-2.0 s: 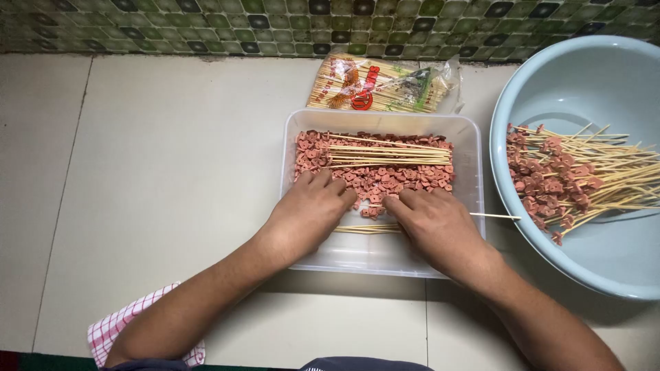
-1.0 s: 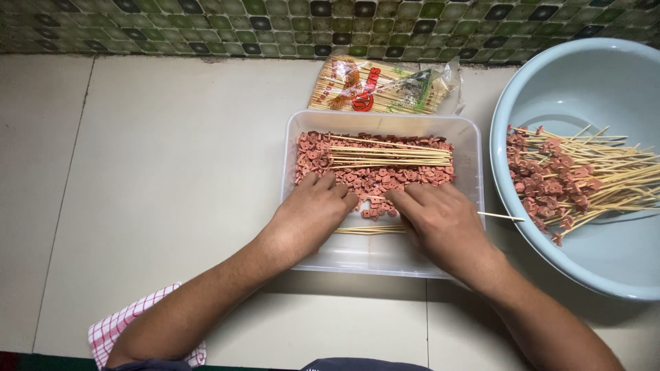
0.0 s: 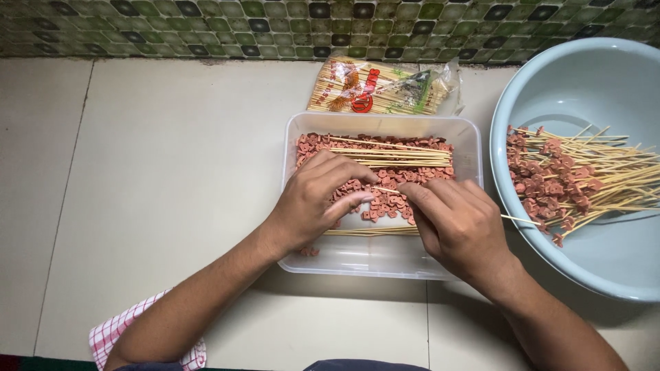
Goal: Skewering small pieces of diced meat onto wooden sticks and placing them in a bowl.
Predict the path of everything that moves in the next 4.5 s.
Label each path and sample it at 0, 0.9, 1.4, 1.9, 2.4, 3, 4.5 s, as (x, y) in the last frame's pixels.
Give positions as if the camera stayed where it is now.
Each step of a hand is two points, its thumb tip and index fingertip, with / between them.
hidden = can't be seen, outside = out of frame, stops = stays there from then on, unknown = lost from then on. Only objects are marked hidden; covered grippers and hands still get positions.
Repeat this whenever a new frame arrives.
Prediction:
wooden skewer: (454, 205) (455, 206) (454, 206) (397, 168) (385, 165) (382, 166) hidden
small pink meat slice: (369, 188) (375, 188) (371, 191) (337, 164) (325, 155) hidden hidden
left hand: (374, 196)/(378, 177) (375, 194)/(379, 171) (369, 195)/(371, 189) (335, 164)/(337, 159) (320, 150)/(321, 145) (312, 154)/(321, 143) (352, 235)/(357, 224)
right hand: (410, 198)/(403, 192) (409, 200)/(400, 194) (409, 199)/(399, 195) (443, 176)/(432, 174) (424, 173)/(419, 160) (419, 184)/(410, 155) (392, 225)/(390, 226)

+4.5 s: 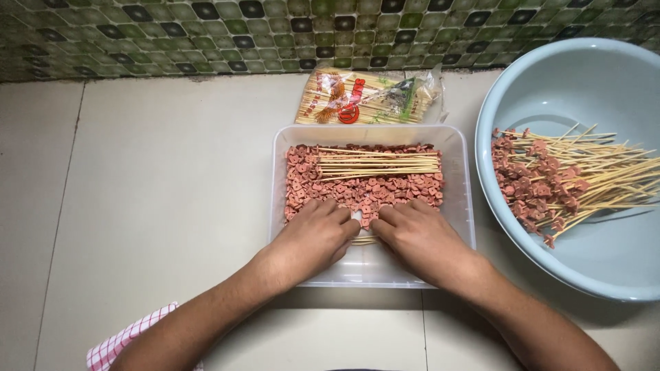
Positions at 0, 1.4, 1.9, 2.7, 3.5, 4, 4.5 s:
wooden skewer: hidden hidden (373, 238) (392, 205) (443, 236) (445, 235) (451, 226)
left hand: (345, 244)/(350, 233) (335, 242)/(341, 229) (337, 239)/(340, 227) (330, 200)/(326, 196) (307, 261)/(324, 223) (307, 259)/(323, 220) (333, 235)/(339, 223)
right hand: (385, 233)/(383, 234) (394, 239)/(390, 234) (393, 239)/(390, 234) (408, 207)/(397, 204) (398, 233)/(388, 232) (408, 233)/(393, 234) (409, 224)/(399, 225)

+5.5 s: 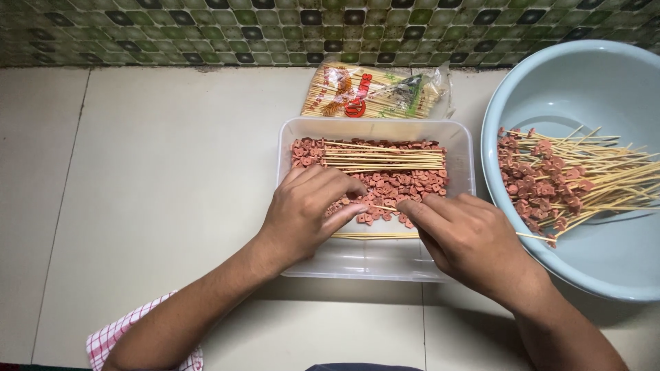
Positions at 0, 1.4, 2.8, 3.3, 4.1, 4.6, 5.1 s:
wooden skewer: (458, 224) (456, 226) (386, 169) (378, 169) (377, 170) hidden hidden
small pink meat slice: (364, 200) (369, 211) (319, 153) (315, 162) hidden hidden hidden
left hand: (369, 211)/(367, 192) (372, 218)/(372, 201) (317, 156)/(313, 152) (307, 157)/(312, 155) (307, 159)/(314, 154) (352, 218)/(360, 211) (350, 232)/(351, 220)
right hand: (416, 216)/(402, 212) (409, 219)/(395, 214) (453, 184)/(438, 175) (418, 184)/(413, 168) (414, 191)/(412, 167) (398, 215)/(384, 200) (390, 227)/(383, 223)

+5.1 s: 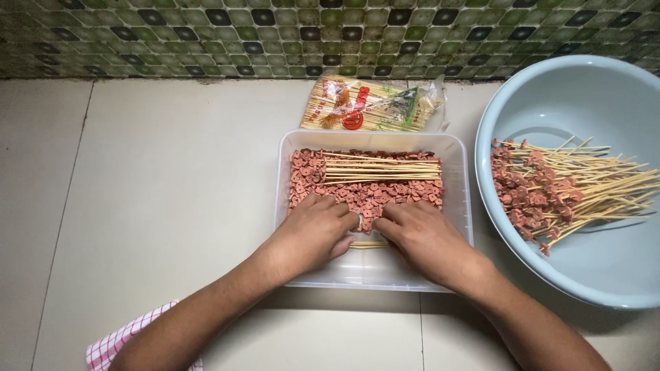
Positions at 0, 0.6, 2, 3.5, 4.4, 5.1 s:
wooden skewer: (371, 244) (371, 244) (371, 245) (454, 232) stops
left hand: (349, 241)/(350, 228) (338, 249)/(345, 226) (348, 238)/(348, 229) (313, 216)/(324, 206) (315, 207)/(321, 204) (313, 205)/(320, 203)
right hand: (388, 235)/(381, 231) (388, 251)/(384, 238) (388, 242)/(384, 237) (403, 228)/(396, 224) stops

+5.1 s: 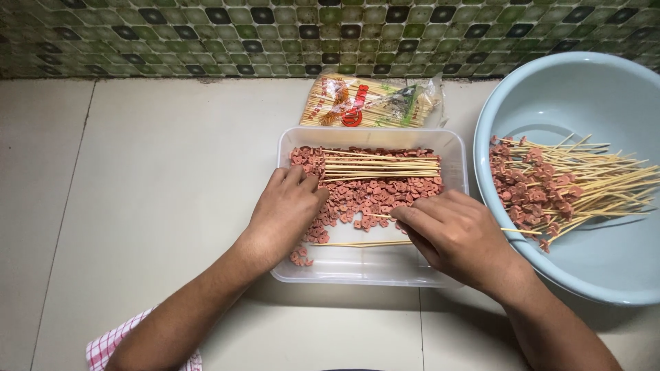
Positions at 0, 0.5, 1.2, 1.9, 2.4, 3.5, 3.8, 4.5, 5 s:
wooden skewer: (455, 224) (457, 226) (456, 227) (453, 228) (452, 226) (379, 174) (378, 178) (376, 179) (377, 184)
small pink meat slice: hidden (358, 208) (370, 217) (372, 219) (366, 216) (320, 173) hidden hidden hidden
left hand: (313, 202)/(320, 200) (359, 212)/(360, 201) (369, 223)/(371, 208) (372, 225)/(374, 211) (363, 217)/(362, 214) (315, 173)/(315, 169) (314, 180)/(311, 176) (314, 183)/(310, 181) (323, 182)/(314, 182)
right hand: (402, 220)/(398, 219) (406, 222)/(400, 219) (403, 219)/(394, 215) (400, 221)/(391, 217) (400, 220)/(390, 216) (415, 189)/(410, 180) (409, 198)/(405, 187) (406, 203)/(402, 187) (407, 203)/(401, 190)

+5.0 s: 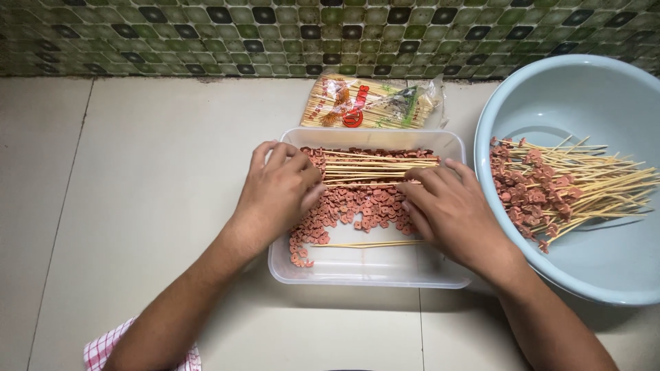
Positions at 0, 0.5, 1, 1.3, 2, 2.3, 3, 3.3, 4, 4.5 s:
wooden skewer: (371, 244) (371, 244) (371, 244) (371, 244) (371, 244) (370, 244) (410, 216) (441, 228) (447, 223) (447, 222)
left hand: (323, 182)/(315, 183) (355, 238)/(352, 229) (346, 247)/(347, 228) (339, 249)/(343, 226) (338, 244)/(337, 234) (347, 236)/(344, 227) (342, 207)/(337, 200) (361, 225)/(354, 220) (320, 223)/(324, 200) (320, 225)/(323, 201)
right hand: (408, 204)/(402, 191) (384, 229)/(380, 226) (386, 239)/(383, 238) (390, 245)/(387, 238) (392, 246)/(390, 237) (387, 236)/(384, 235) (410, 218)/(405, 216) (395, 225)/(388, 221) (403, 218)/(396, 216) (401, 222)/(394, 217)

